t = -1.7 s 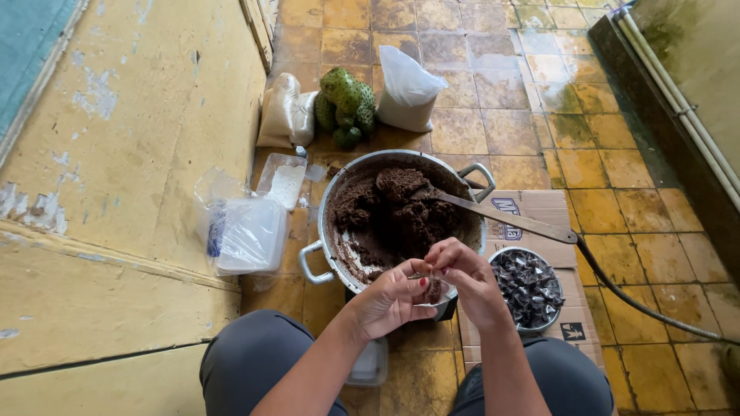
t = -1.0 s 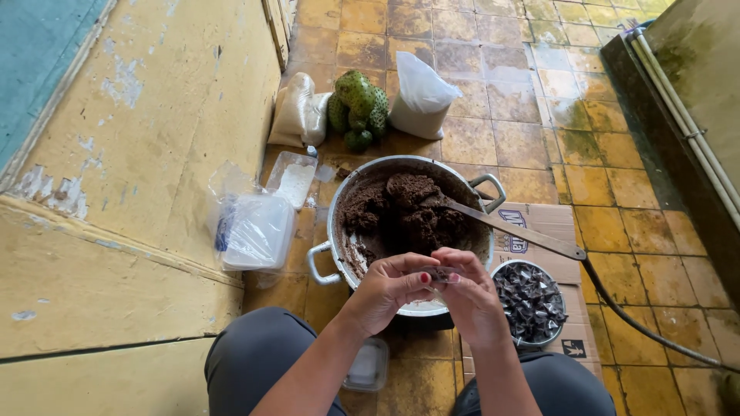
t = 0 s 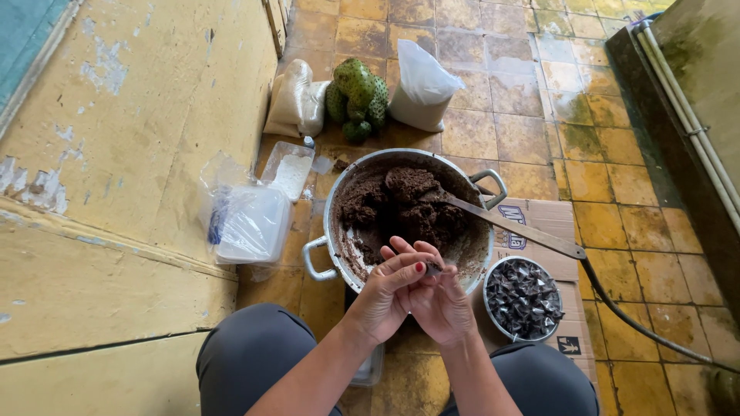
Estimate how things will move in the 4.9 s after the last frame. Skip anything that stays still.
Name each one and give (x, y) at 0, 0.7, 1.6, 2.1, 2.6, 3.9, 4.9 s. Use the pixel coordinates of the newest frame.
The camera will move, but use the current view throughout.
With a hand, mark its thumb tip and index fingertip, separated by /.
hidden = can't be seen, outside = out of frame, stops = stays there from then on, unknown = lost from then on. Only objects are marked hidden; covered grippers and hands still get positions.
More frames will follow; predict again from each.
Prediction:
small clear plastic wrapper with brown paste: (431, 269) (432, 270) (430, 267) (417, 249) (418, 256) (420, 271) (412, 252)
left hand: (422, 270)/(430, 256) (424, 272)/(429, 260) (425, 270)/(429, 254) (411, 256)/(414, 241) (410, 256)/(417, 244) (416, 260)/(416, 263) (404, 253)/(408, 241)
right hand: (451, 268)/(417, 245) (446, 264)/(415, 244) (440, 260)/(425, 236) (424, 267)/(425, 249) (423, 265)/(425, 253) (430, 263)/(429, 263) (418, 269)/(419, 248)

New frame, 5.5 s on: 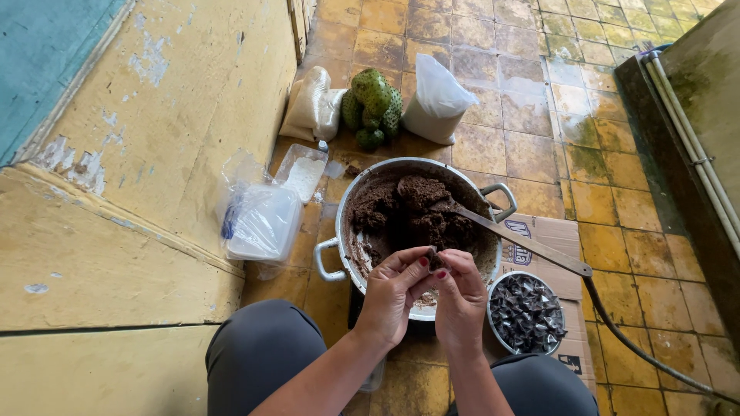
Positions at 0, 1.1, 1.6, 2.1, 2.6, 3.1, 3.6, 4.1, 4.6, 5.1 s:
small clear plastic wrapper with brown paste: (434, 259) (440, 271) (445, 276) (447, 277) (441, 275) (449, 268) (445, 276) stops
left hand: (424, 264)/(428, 251) (433, 274)/(435, 264) (439, 280)/(444, 267) (440, 281)/(445, 274) (433, 270)/(429, 250) (430, 278)/(442, 259) (436, 281)/(441, 270) (437, 282)/(440, 274) stops
right hand: (442, 272)/(443, 260) (453, 282)/(454, 277) (459, 284)/(454, 277) (457, 283)/(453, 279) (450, 276)/(445, 265) (465, 273)/(464, 270) (456, 280)/(454, 275) (453, 283)/(452, 280) stops

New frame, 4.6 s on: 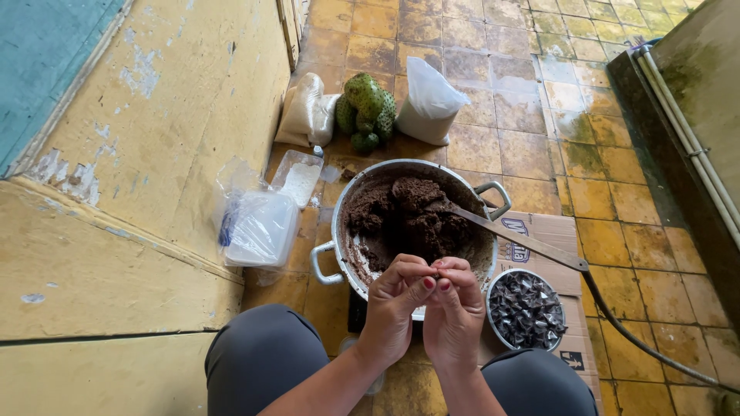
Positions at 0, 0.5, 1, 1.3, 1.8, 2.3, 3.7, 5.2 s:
small clear plastic wrapper with brown paste: (437, 278) (435, 275) (434, 273) (429, 266) (446, 266) (603, 357) hidden hidden
left hand: (431, 282)/(433, 276) (430, 279)/(431, 276) (431, 278)/(431, 276) (425, 269)/(425, 262) (432, 271)/(426, 246) (406, 264)/(406, 245) (384, 259)/(382, 237) (371, 262)/(378, 256)
right hand: (444, 283)/(442, 278) (442, 279)/(438, 276) (439, 278)/(436, 276) (437, 268)/(433, 265) (460, 274)/(460, 263) (601, 362)/(610, 357) outside (366, 351)/(371, 349)

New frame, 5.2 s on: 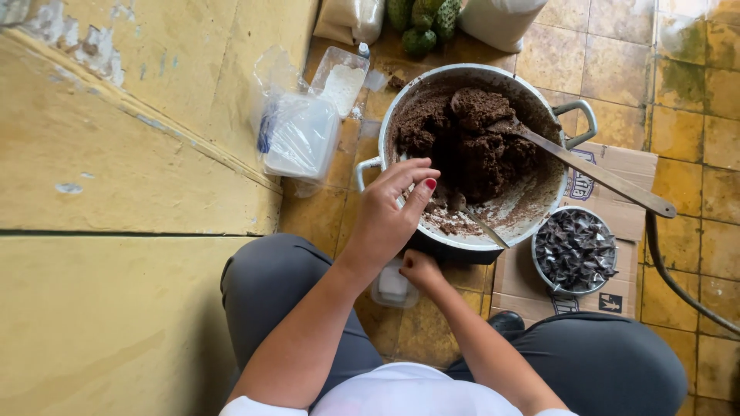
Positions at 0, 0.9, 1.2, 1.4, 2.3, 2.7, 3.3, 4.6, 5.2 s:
small clear plastic wrapper with brown paste: hidden (440, 186) (414, 140) (411, 133) stops
metal spoon: (482, 225) (472, 202) (469, 194) (467, 190) (450, 144) hidden hidden hidden (427, 176)
left hand: (432, 182)/(440, 175) (435, 179)/(433, 182) (402, 139)/(400, 141) (401, 137)/(392, 123) (402, 137)/(411, 122) stops
right hand: (398, 270)/(403, 268) (475, 208)/(480, 206) (476, 218)/(480, 215) (474, 206)/(472, 194) (455, 174)/(456, 151) (463, 179)/(461, 162) (449, 191)/(446, 175) (457, 206)/(451, 189) (443, 194)/(433, 179)

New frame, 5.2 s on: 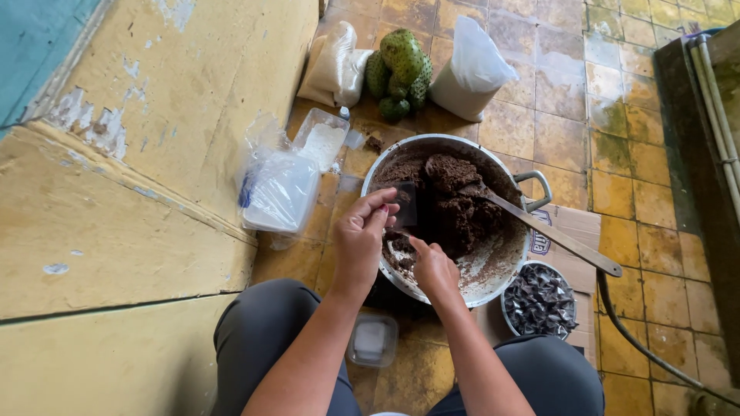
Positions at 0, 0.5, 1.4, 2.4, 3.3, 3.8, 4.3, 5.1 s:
small clear plastic wrapper with brown paste: (401, 205) (403, 201) (427, 226) (408, 222) (408, 224) (412, 229) (406, 226) (414, 228)
metal spoon: (406, 236) (402, 254) (465, 233) (436, 238) (448, 240) (453, 238) (448, 243) (465, 240)
left hand: (384, 207)/(395, 193) (385, 207)/(396, 191) (428, 233)/(424, 210) (404, 236)/(398, 202) stops
right hand: (420, 253)/(411, 238) (415, 265)/(406, 248) (473, 263)/(470, 237) (446, 275)/(447, 249) (466, 273)/(462, 248) (472, 272)/(469, 248) (470, 276)/(466, 252) (478, 267)/(473, 243)

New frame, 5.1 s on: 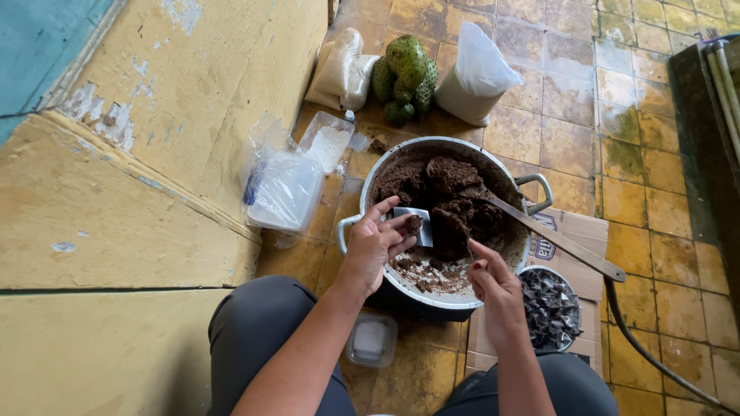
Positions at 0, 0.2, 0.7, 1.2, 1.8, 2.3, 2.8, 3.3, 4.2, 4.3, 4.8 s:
small clear plastic wrapper with brown paste: (413, 226) (416, 228) (436, 262) (431, 260) (424, 263) (429, 263) (447, 273) (452, 273) (466, 294) (466, 282) (451, 268)
metal spoon: (465, 240) (446, 261) (465, 260) (489, 259) (489, 259) (489, 259) (489, 259) (489, 259) hidden hidden hidden
left hand: (400, 235)/(397, 199) (400, 239)/(398, 202) (422, 257)/(425, 228) (419, 254)/(422, 224) (415, 252)/(421, 222) (411, 250)/(417, 221) (449, 288)/(453, 258) (451, 278)/(456, 262) (469, 307)/(474, 279) (463, 295)/(469, 269) (455, 281)/(460, 257)
right hand: (477, 267)/(472, 243) (455, 286)/(446, 267) (454, 263)/(451, 245) (446, 269)/(445, 253) (443, 273)/(433, 252) (450, 274)/(436, 251) (464, 282)/(464, 265) (463, 289)/(471, 287) (492, 280)/(490, 269) (493, 285)/(494, 278) (461, 282)/(467, 279)

